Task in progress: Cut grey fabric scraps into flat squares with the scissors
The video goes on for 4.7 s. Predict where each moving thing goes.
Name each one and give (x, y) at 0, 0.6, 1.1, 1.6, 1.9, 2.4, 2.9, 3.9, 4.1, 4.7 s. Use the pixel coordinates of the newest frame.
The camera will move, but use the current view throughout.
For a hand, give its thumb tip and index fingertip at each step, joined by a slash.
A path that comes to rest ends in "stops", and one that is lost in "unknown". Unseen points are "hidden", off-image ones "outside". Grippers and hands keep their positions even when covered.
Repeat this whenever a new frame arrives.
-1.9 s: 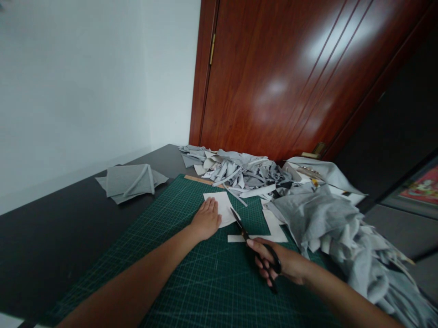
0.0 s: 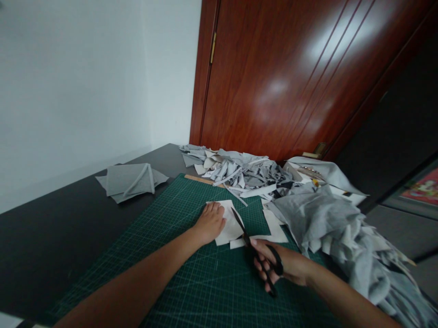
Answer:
black tailor scissors: (250, 246) (250, 246) (250, 247) (255, 252) (255, 250) (248, 242) (249, 241) (249, 241) (245, 234) (247, 233)
white fabric square: (226, 221) (226, 221) (226, 221) (230, 230) stops
right hand: (249, 238)/(256, 255) (249, 241)/(253, 256) (247, 243)/(253, 257) (261, 246)/(266, 271) (255, 240)/(261, 262) (246, 232)/(253, 252) (245, 234)/(251, 250) (248, 231)/(256, 250) (241, 223)/(248, 241) (245, 221)/(252, 243)

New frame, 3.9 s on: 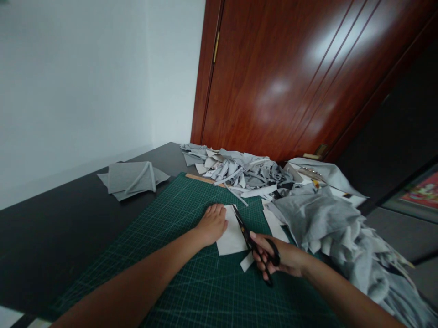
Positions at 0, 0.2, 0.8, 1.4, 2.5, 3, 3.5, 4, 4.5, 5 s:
black tailor scissors: (250, 241) (247, 234) (248, 233) (248, 234) (253, 228) (257, 228) (271, 218) (298, 220) (312, 218) (306, 220)
white fabric square: (230, 231) (230, 231) (229, 231) (229, 231) (228, 229) (188, 174) (146, 174) stops
white L-shaped offcut: (276, 230) (276, 230) (276, 230) (276, 230) (276, 230) (276, 230) (276, 230) (297, 218) (273, 181) (328, 187)
narrow white fabric strip: hidden hidden (240, 214) (240, 214) (240, 214) (240, 214) (240, 214) (244, 207) (235, 197) (226, 187)
large grey fabric piece: (312, 210) (312, 210) (312, 210) (312, 210) (312, 210) (312, 210) (312, 210) (312, 210) (290, 201) (289, 199)
left hand: (226, 221)/(227, 213) (226, 220)/(227, 213) (226, 220)/(227, 213) (226, 220)/(226, 213) (219, 215)/(218, 209) (183, 175)/(181, 176) (234, 211)/(232, 205) (268, 243)/(280, 236) (242, 190)/(245, 187) (247, 186)/(249, 190)
right hand: (250, 231)/(257, 250) (242, 223)/(249, 241) (247, 221)/(253, 243) (244, 224)/(249, 241) (267, 222)/(254, 234) (270, 226)/(255, 234) (284, 219)/(266, 224) (310, 228)/(293, 225) (319, 221)/(303, 227) (312, 226)/(295, 224)

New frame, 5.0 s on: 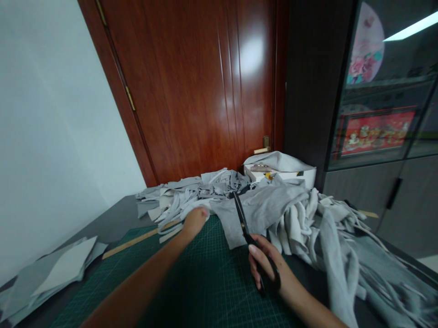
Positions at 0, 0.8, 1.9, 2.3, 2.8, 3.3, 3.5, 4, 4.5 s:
black tailor scissors: (248, 237) (244, 244) (247, 256) (246, 257) (246, 257) (246, 255) (249, 257) (250, 245) (245, 253)
large grey fabric piece: (255, 206) (217, 250) (171, 307) (171, 280) (192, 282) (199, 264) (198, 253) (190, 261) (173, 290)
left hand: (204, 215)/(209, 217) (170, 293)/(179, 295) (185, 265)/(197, 256) (178, 271)/(187, 265) (195, 243)/(204, 241) (211, 221)/(213, 218) (195, 210)/(191, 199) (179, 266)/(188, 251) (164, 288)/(165, 283)
right hand: (247, 246)/(243, 246) (245, 256)/(241, 253) (247, 245)/(247, 264) (245, 248)/(249, 270) (245, 248)/(248, 270) (245, 248)/(249, 272) (247, 245)/(251, 273) (249, 242)/(253, 263) (245, 248)/(250, 272)

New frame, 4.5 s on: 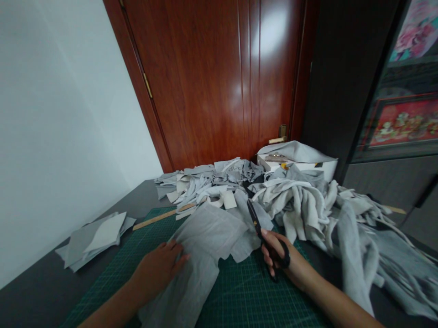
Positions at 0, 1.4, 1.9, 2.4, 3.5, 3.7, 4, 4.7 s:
black tailor scissors: (260, 232) (269, 230) (270, 230) (266, 228) (244, 253) (241, 261) (239, 271) (220, 266)
large grey fabric piece: (193, 259) (178, 269) (192, 264) hidden (165, 244) (156, 241) (158, 243) (155, 247)
left hand: (185, 255)/(185, 253) (175, 247)/(185, 235) (208, 225)/(213, 216) unknown
right hand: (261, 228)/(264, 250) (268, 223)/(268, 238) (268, 222)/(268, 235) (267, 223)/(269, 242) (253, 249)/(247, 265) (253, 258)/(245, 278) (255, 262)/(238, 288) (223, 260)/(237, 290)

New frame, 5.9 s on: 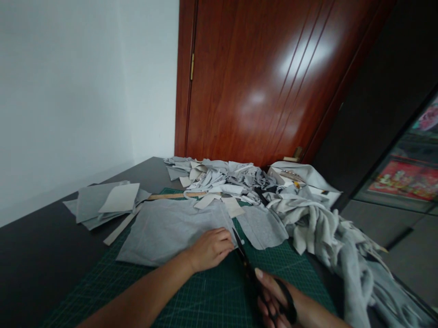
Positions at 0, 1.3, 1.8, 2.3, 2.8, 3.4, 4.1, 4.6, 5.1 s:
black tailor scissors: (250, 271) (252, 273) (255, 274) (249, 269) (244, 257) (243, 257) (243, 256) (241, 250) (239, 246)
right hand: (256, 268)/(260, 303) (258, 278)/(262, 301) (265, 276)/(263, 297) (255, 263)/(256, 292) (249, 249)/(249, 280) (247, 253)/(248, 276) (246, 253)/(247, 274) (241, 234)/(243, 266) (238, 234)/(242, 260)

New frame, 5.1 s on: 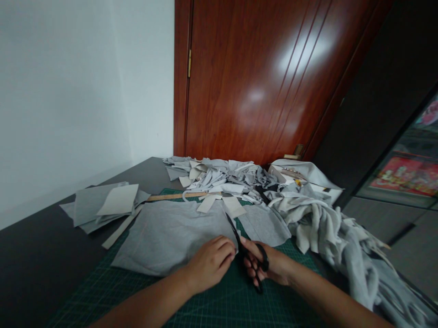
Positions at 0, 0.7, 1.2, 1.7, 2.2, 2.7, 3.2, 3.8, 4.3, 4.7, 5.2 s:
black tailor scissors: (242, 247) (242, 245) (243, 246) (238, 235) (238, 235) (238, 234) (235, 228) (248, 233) (267, 245) (287, 265) (266, 237)
large grey fabric piece: (175, 236) (175, 236) (176, 236) (177, 237) (177, 237) (176, 237) (176, 238) (182, 240) (188, 250) (188, 250) (193, 245)
left hand: (232, 255)/(235, 260) (233, 255)/(235, 261) (233, 257)/(236, 262) (235, 260)/(237, 266) (234, 261)/(237, 268) (234, 262)/(237, 269) (235, 267)/(238, 272) (232, 276)/(238, 278) (232, 262)/(231, 268) (228, 216)/(230, 216) (219, 235)/(226, 230)
right hand: (240, 235)/(245, 261) (240, 237)/(244, 257) (242, 234)/(248, 261) (235, 222)/(242, 250) (235, 224)/(241, 244) (235, 226)/(242, 243) (233, 218)/(238, 239) (246, 225)/(248, 238) (274, 232)/(266, 254) (296, 256)/(298, 291) (279, 230)/(267, 250)

